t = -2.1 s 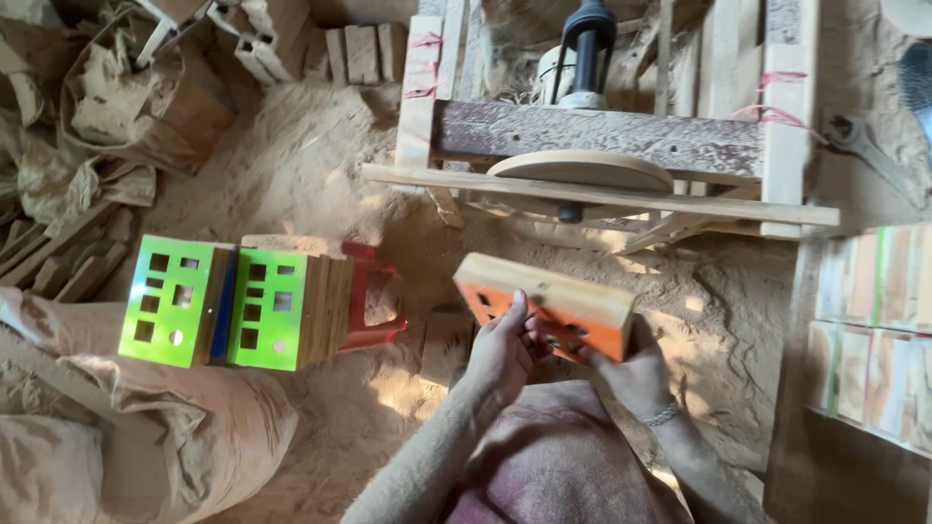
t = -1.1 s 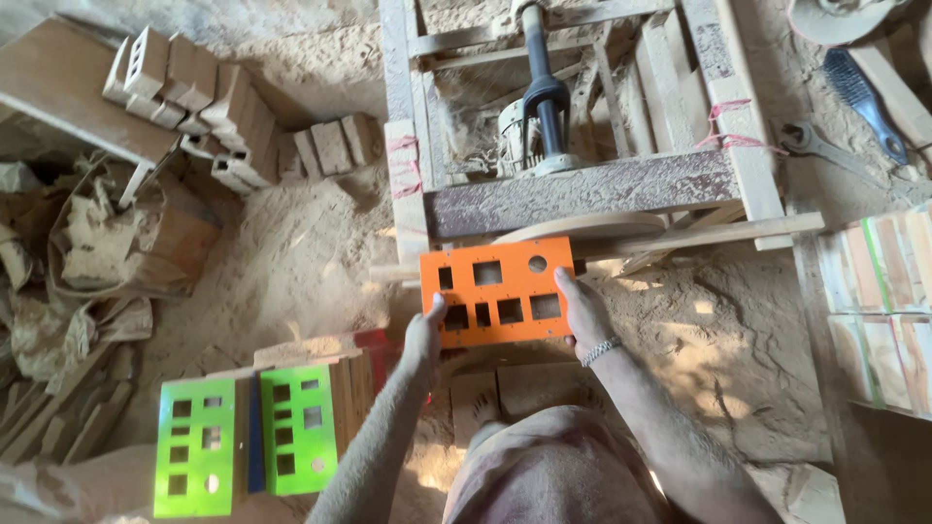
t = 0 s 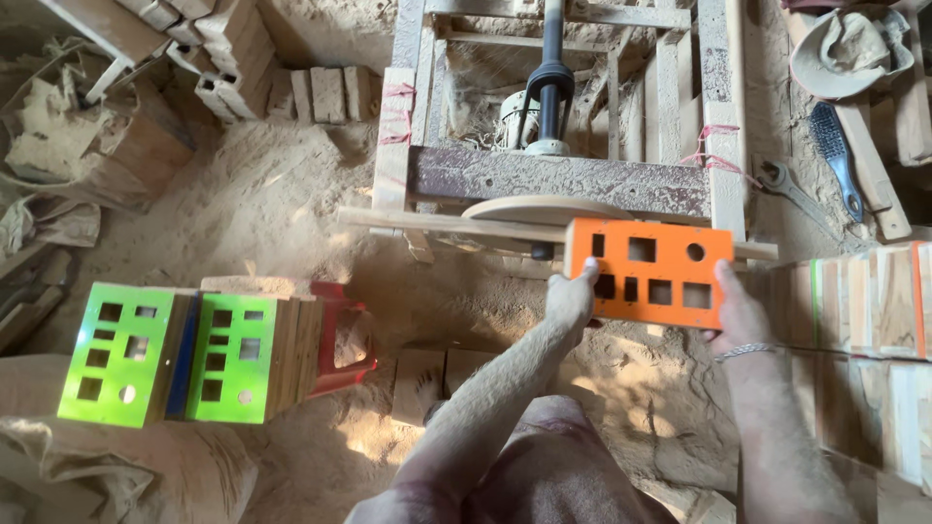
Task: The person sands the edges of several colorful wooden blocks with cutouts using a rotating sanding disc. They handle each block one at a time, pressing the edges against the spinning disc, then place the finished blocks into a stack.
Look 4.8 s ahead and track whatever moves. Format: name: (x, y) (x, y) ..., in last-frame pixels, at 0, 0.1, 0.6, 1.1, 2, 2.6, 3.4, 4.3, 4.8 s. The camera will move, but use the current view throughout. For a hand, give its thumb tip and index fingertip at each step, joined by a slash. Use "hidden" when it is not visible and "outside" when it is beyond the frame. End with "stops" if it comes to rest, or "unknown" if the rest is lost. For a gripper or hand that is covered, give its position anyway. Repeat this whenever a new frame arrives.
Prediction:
orange-faced wooden block with cutouts: (648, 272) (665, 279) (536, 364) (487, 289) (616, 303) (599, 380) (469, 265) (596, 275) (682, 306)
left hand: (593, 260)/(582, 283) (602, 276)/(581, 289) (496, 330)/(510, 324) (449, 256)/(453, 273) (582, 272)/(569, 292) (553, 414)/(534, 332) (417, 255)/(426, 272) (549, 264)/(534, 284) (614, 320)/(572, 288)
right hand: (721, 265)/(708, 278) (729, 275)/(725, 283) (580, 313)/(590, 283) (522, 262)/(514, 266) (655, 278)/(642, 287) (615, 396)/(641, 344) (534, 260)/(514, 280) (666, 272)/(651, 292) (740, 318)/(747, 310)

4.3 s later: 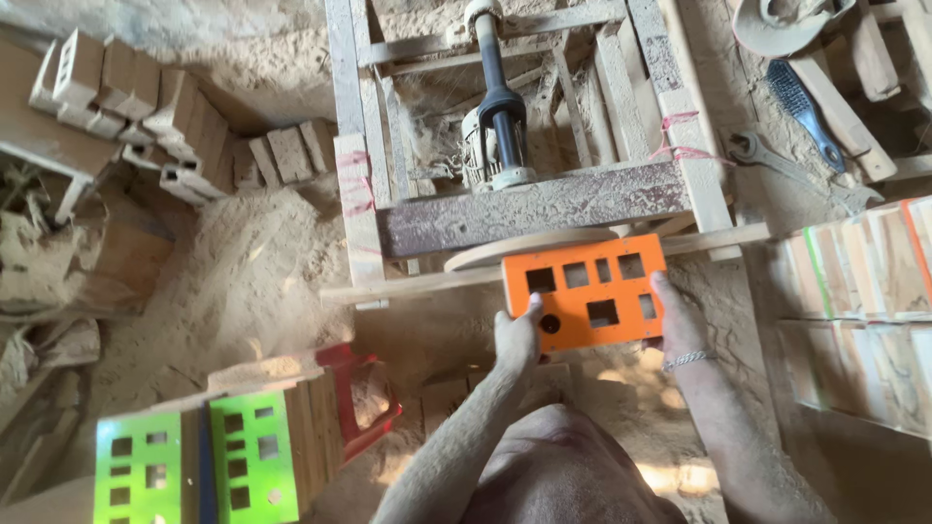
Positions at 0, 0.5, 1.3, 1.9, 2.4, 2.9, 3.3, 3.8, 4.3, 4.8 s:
orange-faced wooden block with cutouts: (587, 293) (679, 315) (515, 338) (517, 337) (568, 331) (624, 319) (675, 386) (587, 369) (577, 309) (543, 340)
left hand: (537, 293)/(526, 313) (614, 343)/(566, 312) (472, 317)/(482, 330) (468, 306)/(481, 324) (521, 300)/(527, 317) (582, 291)/(575, 312) (639, 407)/(619, 356) (509, 367)/(513, 357) (505, 322)/(510, 329) (478, 304)/(490, 309)
right hand: (656, 276)/(645, 296) (740, 320)/(745, 306) (550, 314)/(528, 311) (548, 301)/(544, 308) (603, 295)/(599, 305) (661, 286)/(651, 288) (714, 391)/(705, 356) (640, 356)/(652, 318) (634, 276)/(624, 279) (608, 335)/(596, 335)

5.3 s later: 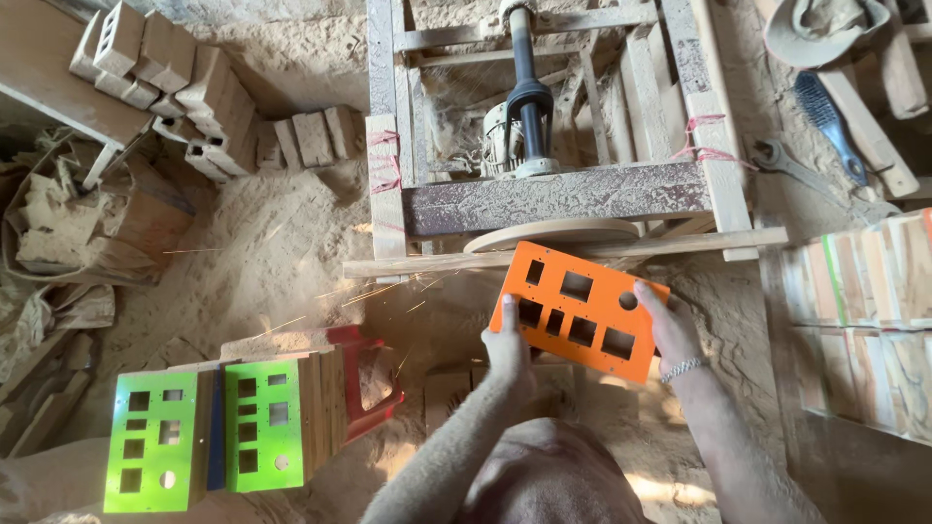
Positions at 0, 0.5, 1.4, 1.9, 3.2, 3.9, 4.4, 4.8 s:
orange-faced wooden block with cutouts: (580, 310) (546, 343) (561, 329) (524, 333) (592, 309) (582, 309) (559, 351) (568, 377)
left hand: (507, 299)/(506, 313) (510, 285)/(512, 289) (508, 358)/(509, 368) (465, 327)/(458, 340) (519, 304)/(532, 306) (511, 300)/(515, 314) (520, 297)/(513, 298) (543, 341)/(532, 338)
right hand: (639, 295)/(634, 299) (596, 372)/(590, 362) (601, 275)/(598, 279) (583, 294)/(587, 292) (649, 276)/(637, 276) (639, 281)/(626, 288) (616, 369)/(608, 359) (630, 333)/(605, 320)

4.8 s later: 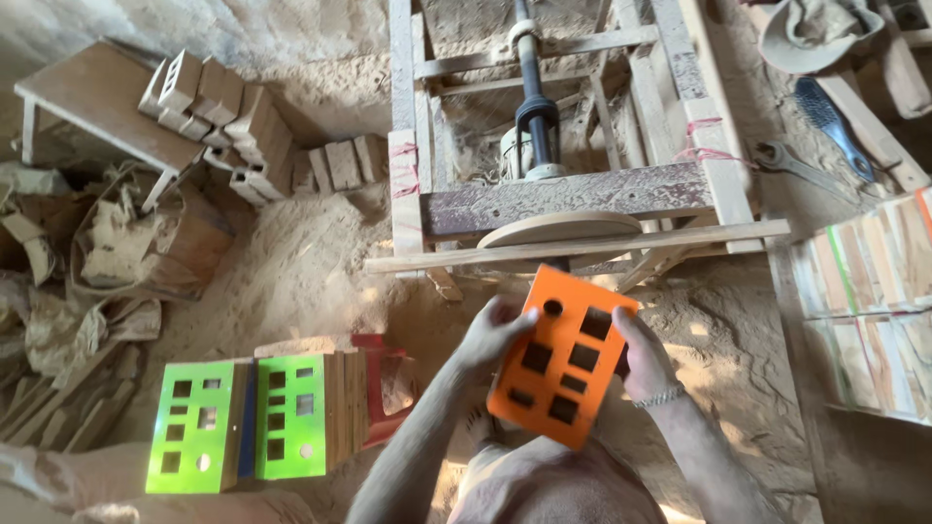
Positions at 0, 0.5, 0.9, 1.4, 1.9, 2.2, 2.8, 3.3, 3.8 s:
orange-faced wooden block with cutouts: (562, 355) (554, 316) (533, 323) (551, 346) (597, 316) (719, 286) outside outside hidden
left hand: (536, 318)/(529, 320) (501, 339)/(509, 350) (474, 325)/(476, 340) (486, 355)/(472, 322) (573, 363)/(573, 341) (681, 342)/(682, 327) unknown
right hand: (620, 310)/(598, 302) (592, 259)/(584, 268) (586, 279)/(578, 292) (619, 368)/(621, 339) (701, 344)/(691, 324) (845, 364)/(837, 331) outside outside (734, 416)/(757, 415)

